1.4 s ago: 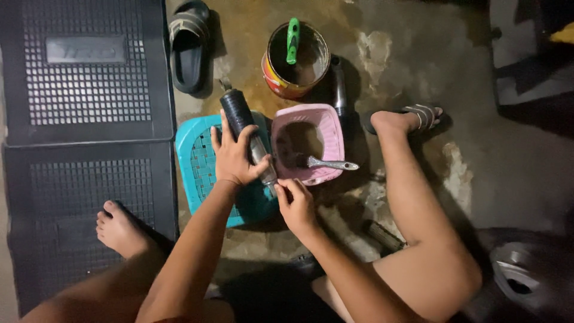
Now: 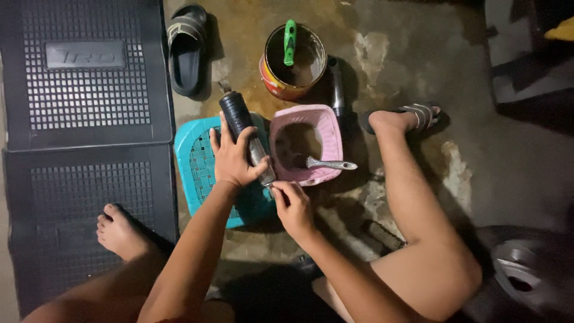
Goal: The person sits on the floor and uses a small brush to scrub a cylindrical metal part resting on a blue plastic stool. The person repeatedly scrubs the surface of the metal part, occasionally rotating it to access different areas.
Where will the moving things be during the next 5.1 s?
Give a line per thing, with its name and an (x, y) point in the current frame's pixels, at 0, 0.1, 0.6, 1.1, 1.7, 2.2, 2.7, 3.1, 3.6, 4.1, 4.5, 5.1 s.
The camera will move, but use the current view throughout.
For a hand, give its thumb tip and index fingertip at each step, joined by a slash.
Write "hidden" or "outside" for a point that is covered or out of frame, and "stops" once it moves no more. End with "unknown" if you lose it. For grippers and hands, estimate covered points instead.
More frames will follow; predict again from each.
right hand: (273, 190)/(273, 185) (276, 195)/(276, 192) (271, 192)/(273, 187) (274, 197)/(275, 193) (272, 191)/(273, 188) (274, 199)/(275, 197) (272, 197)/(274, 195) (272, 195)/(272, 192) (276, 195)/(277, 192) stops

